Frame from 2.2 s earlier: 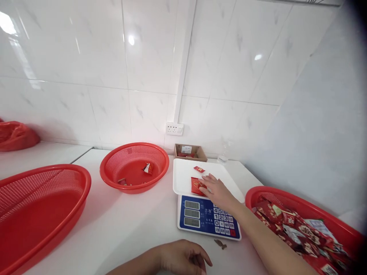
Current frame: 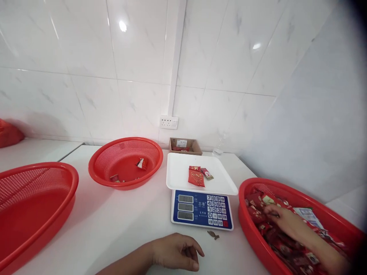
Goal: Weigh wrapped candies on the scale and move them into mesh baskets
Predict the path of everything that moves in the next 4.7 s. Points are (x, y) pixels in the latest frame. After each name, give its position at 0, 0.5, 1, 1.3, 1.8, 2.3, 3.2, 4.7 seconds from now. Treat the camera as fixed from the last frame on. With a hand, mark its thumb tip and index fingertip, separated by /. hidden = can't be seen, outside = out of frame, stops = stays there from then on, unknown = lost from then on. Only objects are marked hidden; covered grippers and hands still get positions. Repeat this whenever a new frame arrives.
left hand: outside/(205, 259) (201, 271)/(205, 258) (202, 269)/(204, 257) (202, 267)/(204, 257) (202, 264)/(204, 256) (202, 264)/(204, 256) (202, 264)/(204, 256) (191, 230)/(195, 241)

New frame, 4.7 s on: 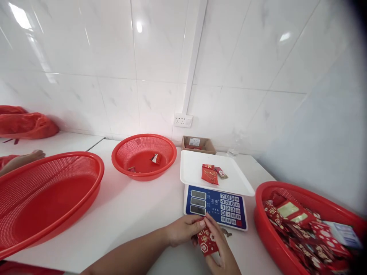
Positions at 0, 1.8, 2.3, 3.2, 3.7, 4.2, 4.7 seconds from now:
dark red flower-patterned packet: (208, 241) (230, 188) (228, 179) (220, 173) stops
left hand: (206, 221)/(208, 234) (229, 181)/(226, 178) (233, 182)/(231, 173) (211, 223)/(206, 230) (214, 232)/(209, 237) (214, 234)/(209, 238) (212, 238)/(209, 241)

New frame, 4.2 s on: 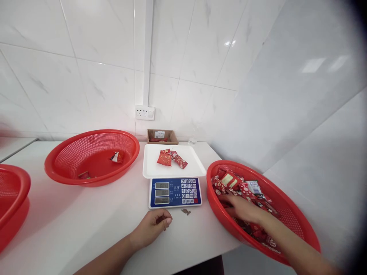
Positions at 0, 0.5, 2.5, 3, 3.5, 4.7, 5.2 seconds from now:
left hand: (173, 219)/(170, 224) (172, 223)/(171, 226) (173, 231)/(174, 228) (174, 231)/(175, 228) (174, 230)/(175, 228) (187, 164)/(179, 150) (176, 168)/(172, 156)

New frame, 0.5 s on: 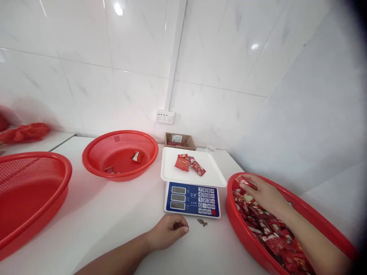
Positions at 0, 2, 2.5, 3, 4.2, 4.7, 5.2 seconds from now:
left hand: (190, 231)/(187, 234) (190, 240)/(190, 236) (190, 240)/(191, 236) (190, 238)/(191, 237) (207, 172)/(198, 155) (196, 174)/(192, 161) (96, 164)/(84, 153)

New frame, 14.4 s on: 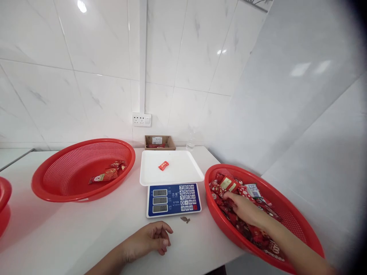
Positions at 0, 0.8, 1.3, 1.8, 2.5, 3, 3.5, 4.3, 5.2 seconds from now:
pair of dark red packets with white logos: hidden hidden hidden hidden hidden hidden (223, 191) (197, 166) (167, 171)
left hand: (170, 244)/(172, 235) (169, 249)/(171, 236) (170, 248)/(171, 236) (169, 246)/(171, 235) (171, 245)/(172, 235) (171, 244)/(172, 235) (170, 246)/(171, 235) (167, 251)/(171, 238) (166, 254)/(172, 240)
right hand: (230, 201)/(223, 195) (181, 168)/(180, 160) (204, 164)/(203, 154) (236, 201)/(233, 201) (223, 197)/(219, 197) (227, 213)/(213, 192) (229, 196)/(228, 194) (197, 165)/(199, 166) (181, 157)/(180, 157)

